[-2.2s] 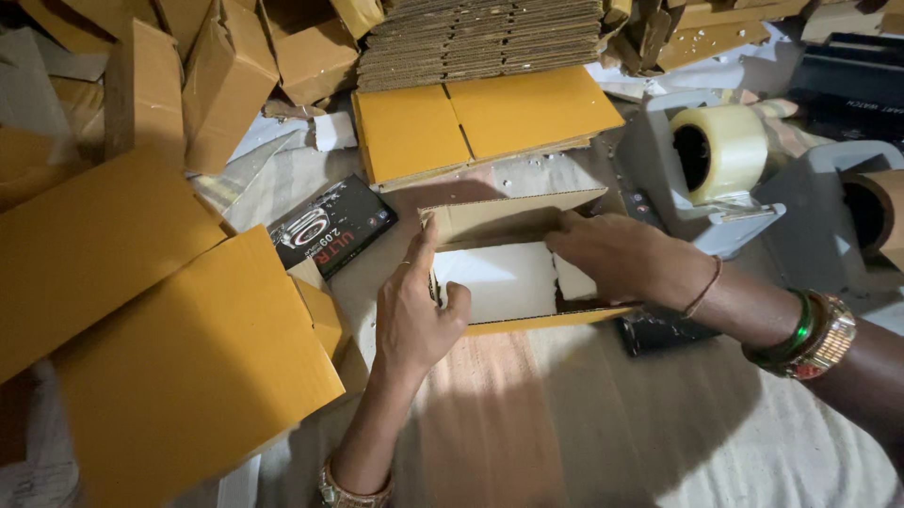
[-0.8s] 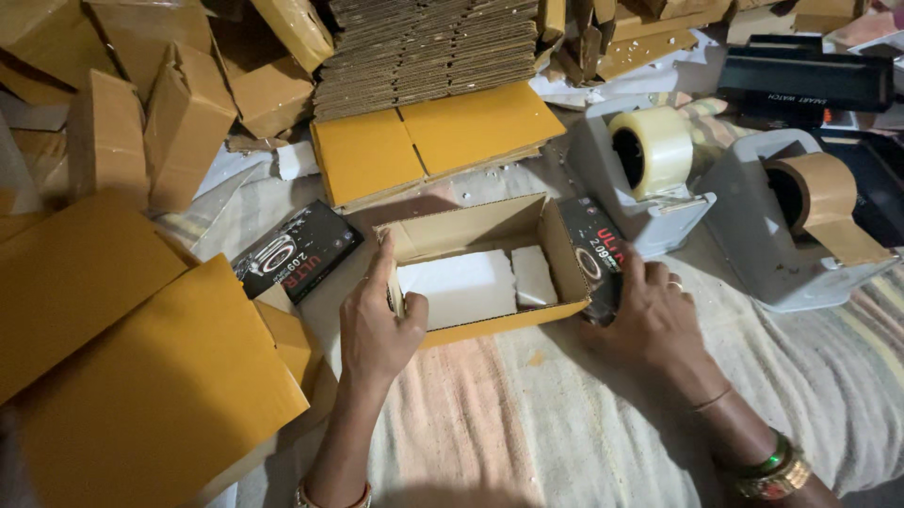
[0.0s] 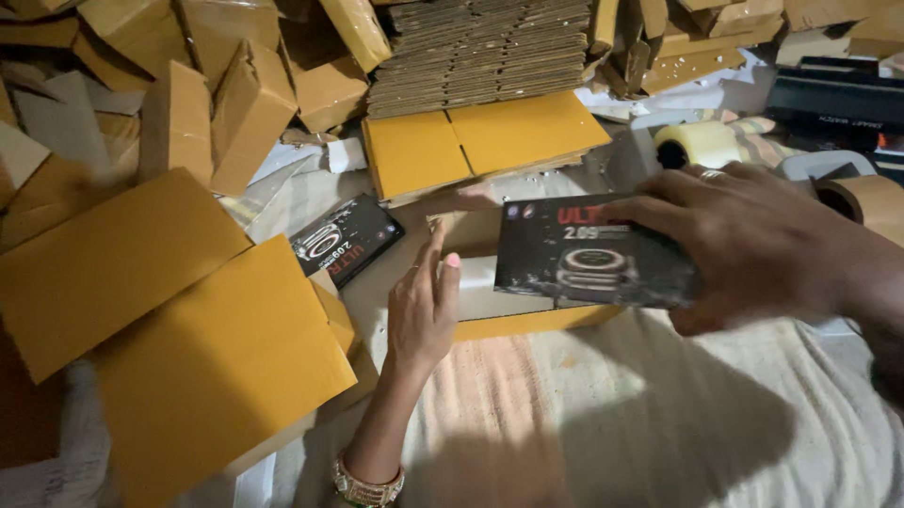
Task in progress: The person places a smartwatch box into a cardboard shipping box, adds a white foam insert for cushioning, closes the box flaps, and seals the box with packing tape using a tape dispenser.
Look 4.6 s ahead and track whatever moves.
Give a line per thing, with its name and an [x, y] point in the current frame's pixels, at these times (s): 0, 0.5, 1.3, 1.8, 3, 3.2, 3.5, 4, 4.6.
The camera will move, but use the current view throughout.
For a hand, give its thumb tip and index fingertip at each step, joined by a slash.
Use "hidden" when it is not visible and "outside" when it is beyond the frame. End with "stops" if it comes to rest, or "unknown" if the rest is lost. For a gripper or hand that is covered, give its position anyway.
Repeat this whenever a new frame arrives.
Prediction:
small yellow cardboard shipping box: [516, 289] [521, 283] [523, 273] [527, 273] [522, 275] stops
black ULTRA smartwatch box: [593, 251] [522, 269] [518, 278] [513, 280] [518, 257] [518, 257] [518, 257] hidden hidden
left hand: [450, 257]/[438, 218] [459, 254]/[437, 219] [462, 258]/[441, 223] [466, 262]/[444, 221] [480, 283]/[464, 254] [479, 273]/[444, 232] [487, 279]/[432, 211] [468, 265]/[450, 231] [465, 267]/[454, 241]
right hand: [694, 317]/[613, 205] [563, 299]/[499, 251] [594, 257]/[588, 257] [579, 282]/[579, 267] [603, 292]/[582, 252] [586, 279]/[600, 213] [602, 292]/[575, 202] [588, 283]/[561, 234] [562, 254]/[549, 223]

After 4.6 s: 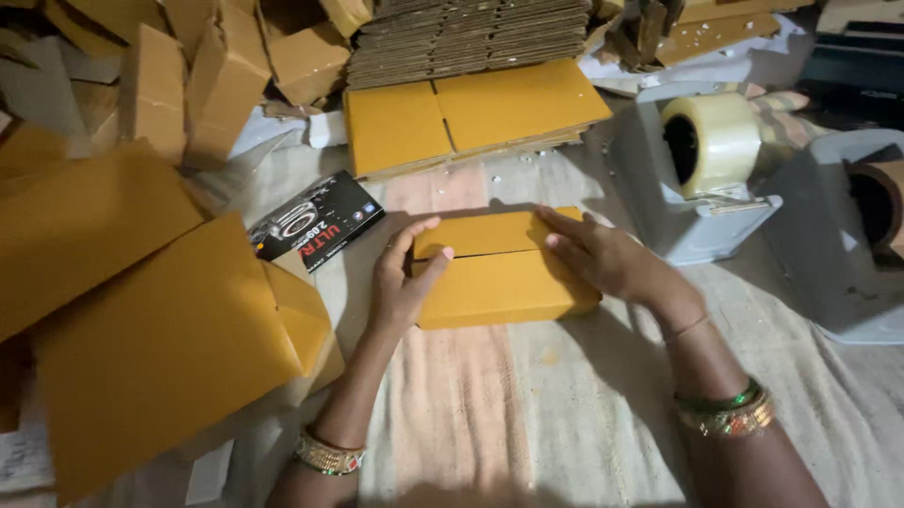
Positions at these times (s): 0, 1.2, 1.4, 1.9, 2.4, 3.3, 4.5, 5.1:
small yellow cardboard shipping box: [503, 268] [505, 255] [506, 258] [518, 256] [515, 257] [521, 262] stops
grey dispenser with brown tape: [852, 237] [852, 237] [852, 237] [852, 237] [852, 237] [852, 237] [875, 229] [833, 163]
left hand: [444, 252]/[434, 223] [454, 260]/[443, 234] [457, 261]/[443, 232] [441, 258]/[445, 262] [447, 257]/[453, 251] [465, 249]/[451, 266] [818, 340]/[796, 260] [761, 228]/[772, 241]
right hand: [549, 241]/[538, 207] [565, 208]/[586, 176] [580, 202]/[582, 179] [602, 192]/[585, 169] [598, 191]/[579, 187] [589, 206]/[610, 204] [843, 291]/outside [777, 220]/outside

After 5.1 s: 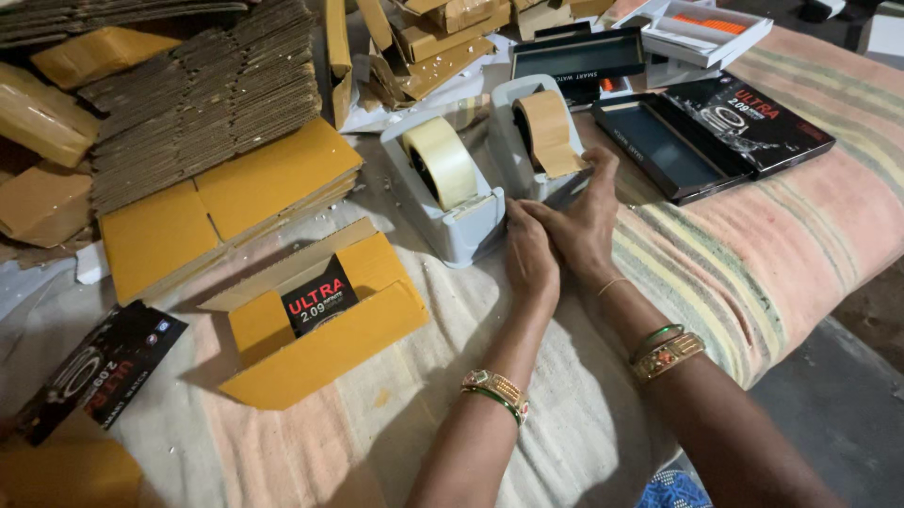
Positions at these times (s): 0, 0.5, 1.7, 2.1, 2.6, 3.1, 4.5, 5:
small yellow cardboard shipping box: [325, 317] [325, 317] [325, 317] [335, 315] stops
grey dispenser with brown tape: [542, 144] [551, 160] [537, 154] stops
strip of brown packing tape: hidden hidden [648, 212] [397, 200] [383, 236] [372, 248] [356, 285] [359, 283]
left hand: [519, 210]/[540, 215] [522, 143]/[546, 88] [515, 169]/[523, 115] [371, 335]/[295, 228] [355, 307]/[320, 283] [348, 308]/[336, 286] [329, 298]/[323, 283] [323, 298]/[320, 307]
right hand: [523, 201]/[591, 154] [558, 152]/[568, 164] [666, 230]/[667, 222] [415, 210]/[428, 197] [375, 246]/[389, 233] [356, 256]/[366, 241] [386, 263]/[392, 252] [377, 271]/[384, 226]

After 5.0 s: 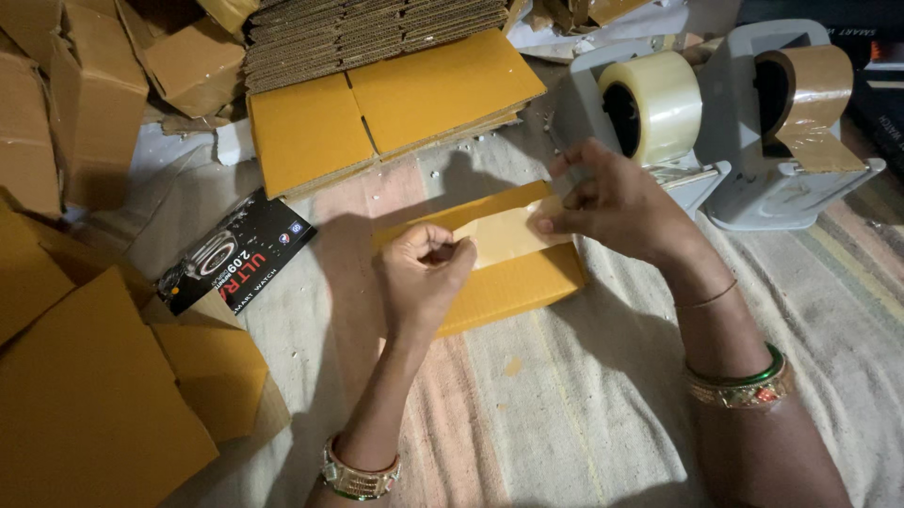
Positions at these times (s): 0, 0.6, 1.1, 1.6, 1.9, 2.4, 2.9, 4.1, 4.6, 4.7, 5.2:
small yellow cardboard shipping box: [483, 261] [488, 260] [482, 261] [488, 261] [483, 260] [471, 261] [463, 273] stops
grey dispenser with brown tape: [788, 130] [788, 130] [788, 130] [788, 130] [788, 130] [788, 130] [788, 130] [768, 132] stops
strip of brown packing tape: [508, 234] [509, 238] [497, 250] [504, 246] [509, 240] stops
strip of brown packing tape: hidden hidden hidden hidden hidden hidden hidden [884, 256] [468, 287] [434, 280] [407, 274]
left hand: [466, 241]/[460, 250] [489, 250]/[457, 233] [456, 244]/[417, 224] [448, 245]/[422, 237] [455, 245]/[440, 218] [534, 304]/[460, 225] [613, 249]/[519, 171] [733, 191]/[795, 122] [494, 297]/[470, 212] [444, 283]/[432, 235] [383, 277]/[383, 257]
right hand: [541, 228]/[556, 176] [538, 235]/[575, 171] [519, 288]/[530, 227] [451, 311]/[500, 222] [491, 283]/[553, 206] [508, 278]/[551, 208] [788, 212]/[794, 201] outside [491, 265]/[493, 218] [458, 264]/[469, 223] [463, 268]/[460, 232]

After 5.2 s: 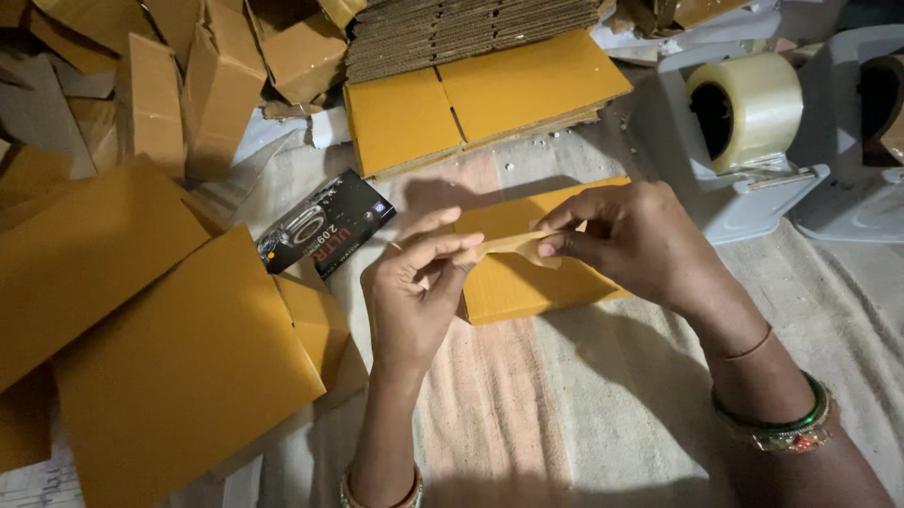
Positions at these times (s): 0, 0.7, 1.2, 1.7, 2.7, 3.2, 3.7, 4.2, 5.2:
small yellow cardboard shipping box: [537, 254] [537, 254] [538, 256] [562, 249] [548, 254] [586, 259] [586, 259] [586, 259] [565, 258]
grey dispenser with brown tape: [855, 138] [855, 138] [855, 138] [855, 138] [855, 138] [855, 138] [860, 139] [861, 127] [903, 138]
strip of brown packing tape: [508, 246] [502, 247] [505, 248] [517, 244] [546, 253] [546, 253] [546, 253] [546, 253] [533, 251]
strip of brown packing tape: hidden hidden hidden hidden hidden hidden hidden [897, 227] [786, 306]
left hand: [472, 253]/[472, 235] [475, 254]/[430, 211] [463, 256]/[416, 225] [547, 269]/[500, 213] [548, 291]/[450, 236] [603, 257]/[517, 183] [819, 178]/outside [837, 205]/[889, 140] [604, 243]/[606, 199]
right hand: [546, 251]/[545, 218] [526, 238]/[557, 192] [537, 237]/[594, 172] [477, 337]/[476, 252] [574, 270]/[622, 210] [821, 224]/[827, 205] [884, 137]/[886, 152] outside/[896, 269] [798, 309]/[796, 298]

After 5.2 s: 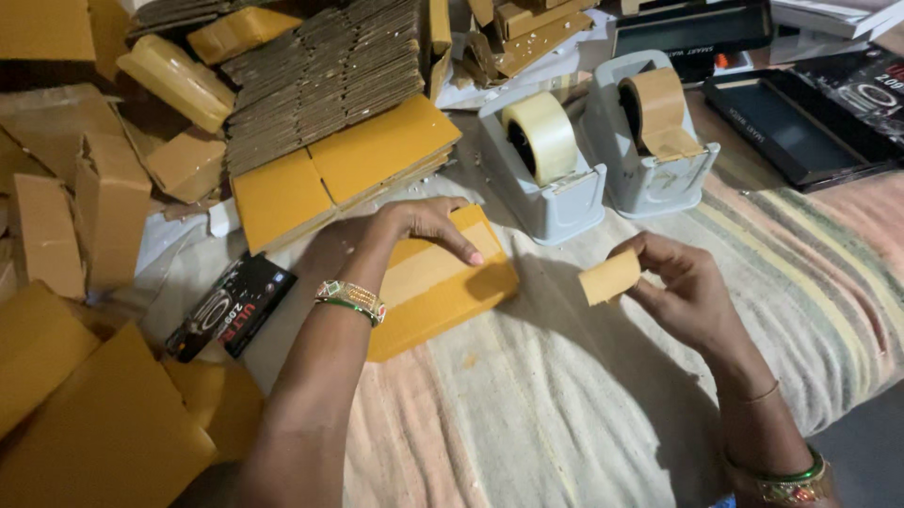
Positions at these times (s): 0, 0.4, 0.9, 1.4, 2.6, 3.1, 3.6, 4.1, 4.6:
small yellow cardboard shipping box: [431, 282] [431, 257] [401, 322] [389, 323] [415, 290] [416, 280] [418, 292] [415, 294] [432, 291]
strip of brown packing tape: [445, 258] [426, 212] [439, 316] [433, 310] [436, 306] [434, 290] [432, 299] [435, 287] [434, 286]
strip of brown packing tape: [400, 282] [429, 314] [402, 384] [391, 382] [422, 337] [424, 326] [430, 343] [424, 341] [444, 344]
strip of brown packing tape: [610, 278] [602, 251] [418, 269] [418, 257] [431, 250] [430, 238] [418, 241] [431, 246] [432, 242]
left hand: [476, 261]/[479, 224] [434, 225]/[425, 171] [453, 296]/[421, 222] [442, 278]/[418, 224] [441, 284]/[413, 240] [436, 256]/[413, 233] [368, 243]/[346, 207] [410, 251]/[397, 235] [366, 247]/[385, 232]
right hand: [618, 278]/[615, 269] [614, 250]/[614, 238] [447, 267]/[464, 234] [445, 256]/[472, 230] [444, 303]/[443, 228] [443, 257]/[446, 225] [423, 273]/[400, 243] [476, 219]/[472, 205] [490, 218]/[479, 191]

